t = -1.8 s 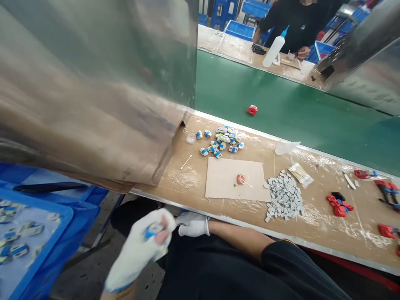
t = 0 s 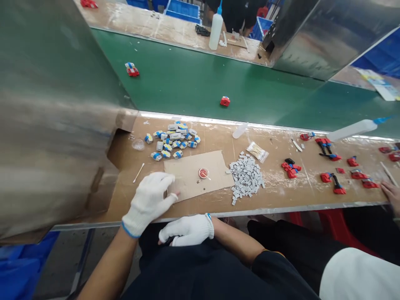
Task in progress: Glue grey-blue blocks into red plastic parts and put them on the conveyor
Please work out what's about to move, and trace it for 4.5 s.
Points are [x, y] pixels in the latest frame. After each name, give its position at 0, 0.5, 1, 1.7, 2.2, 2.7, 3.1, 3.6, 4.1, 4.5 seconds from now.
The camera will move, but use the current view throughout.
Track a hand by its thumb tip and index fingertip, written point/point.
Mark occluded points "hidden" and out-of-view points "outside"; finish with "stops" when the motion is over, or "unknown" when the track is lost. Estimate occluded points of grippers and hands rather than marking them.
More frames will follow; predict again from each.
left hand: [172, 184]/[173, 179] [166, 191]/[172, 185] [163, 188]/[167, 186] [155, 188]/[162, 186] [151, 193]/[157, 190] [157, 191]/[160, 191] [161, 189]/[164, 189] stops
right hand: [165, 249]/[161, 248] [166, 239]/[156, 230] [216, 203]/[211, 201] [221, 202]/[217, 191] [224, 196]/[221, 190] [200, 191]/[201, 182] [199, 193]/[200, 185] [201, 191]/[204, 180] [201, 191]/[201, 180] [204, 188]/[206, 179]

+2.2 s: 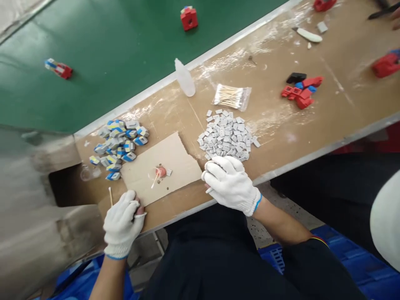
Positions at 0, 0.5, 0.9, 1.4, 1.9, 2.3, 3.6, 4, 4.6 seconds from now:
left hand: [139, 207]/[141, 203] [142, 204]/[144, 203] [141, 203]/[143, 203] [139, 203]/[142, 202] [138, 204]/[142, 202] [138, 204]/[143, 201] outside unknown
right hand: [206, 183]/[200, 178] [179, 187]/[176, 178] [179, 189]/[177, 181] [180, 187]/[178, 173] [182, 185]/[178, 174] [183, 182]/[182, 170] unknown

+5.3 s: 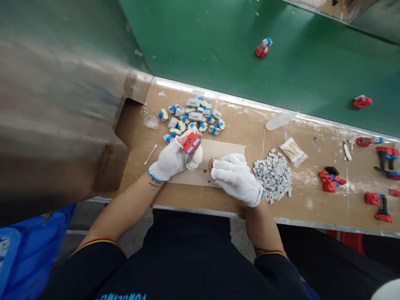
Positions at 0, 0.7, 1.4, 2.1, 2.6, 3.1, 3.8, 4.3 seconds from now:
red plastic part: [192, 143] [184, 137] [191, 140] [187, 141] [208, 166] [208, 167] [208, 167] hidden
cotton swab for glue: [216, 166] [218, 163] [222, 163] [222, 162] [225, 171] [222, 172] [223, 172] [250, 168]
left hand: [190, 130]/[201, 141] [184, 124]/[194, 127] [189, 135]/[203, 133] [198, 147]/[191, 140] [212, 174]/[207, 164] [213, 176]/[206, 167] [211, 176]/[211, 162] unknown
right hand: [215, 172]/[212, 179] [220, 161]/[219, 169] [229, 159]/[232, 164] [229, 158]/[231, 164] [236, 172]/[239, 174] [227, 172]/[230, 176] [225, 174]/[230, 176] [256, 169]/[256, 172]

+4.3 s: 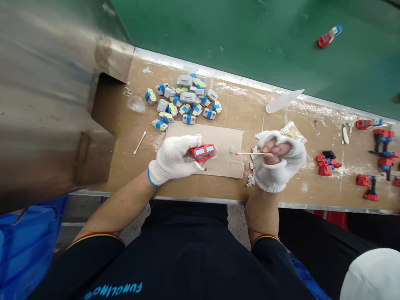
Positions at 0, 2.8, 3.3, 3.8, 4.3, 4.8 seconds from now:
red plastic part: hidden [216, 161] [213, 172] [190, 208] [192, 209] [193, 210]
small flat grey piece: [232, 150] [218, 169] [215, 180] [192, 216] stops
right hand: [257, 154]/[256, 157] [296, 131]/[296, 122] [226, 143]/[228, 138] [218, 148]/[218, 150] [215, 150]/[215, 152] [228, 141]/[233, 137]

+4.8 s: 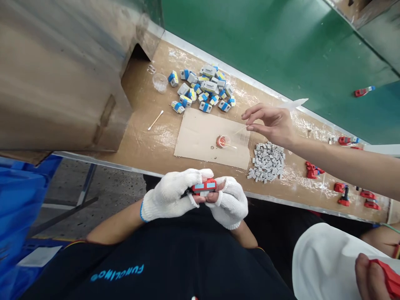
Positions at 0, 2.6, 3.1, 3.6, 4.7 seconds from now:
red plastic part: [204, 187] hidden hidden [211, 192] [211, 153]
small flat grey piece: [204, 193] hidden hidden [213, 187] hidden

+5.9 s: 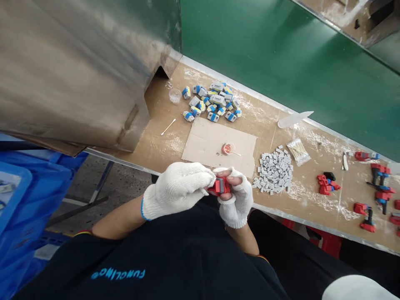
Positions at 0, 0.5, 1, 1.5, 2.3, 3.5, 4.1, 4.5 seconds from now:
red plastic part: [219, 187] [220, 187] [223, 186] [220, 189] [221, 203] [218, 202] [221, 194] [223, 193]
left hand: [208, 183]/[211, 192] [209, 181]/[212, 193] [212, 179]/[212, 187] [210, 181]/[209, 192] [211, 194]/[204, 204] [211, 197]/[205, 206] [212, 189]/[208, 193] [214, 186]/[208, 192]
right hand: [223, 194]/[223, 180] [223, 196]/[224, 191] [225, 195]/[232, 185] [218, 198]/[228, 186] [220, 202]/[219, 204] unknown

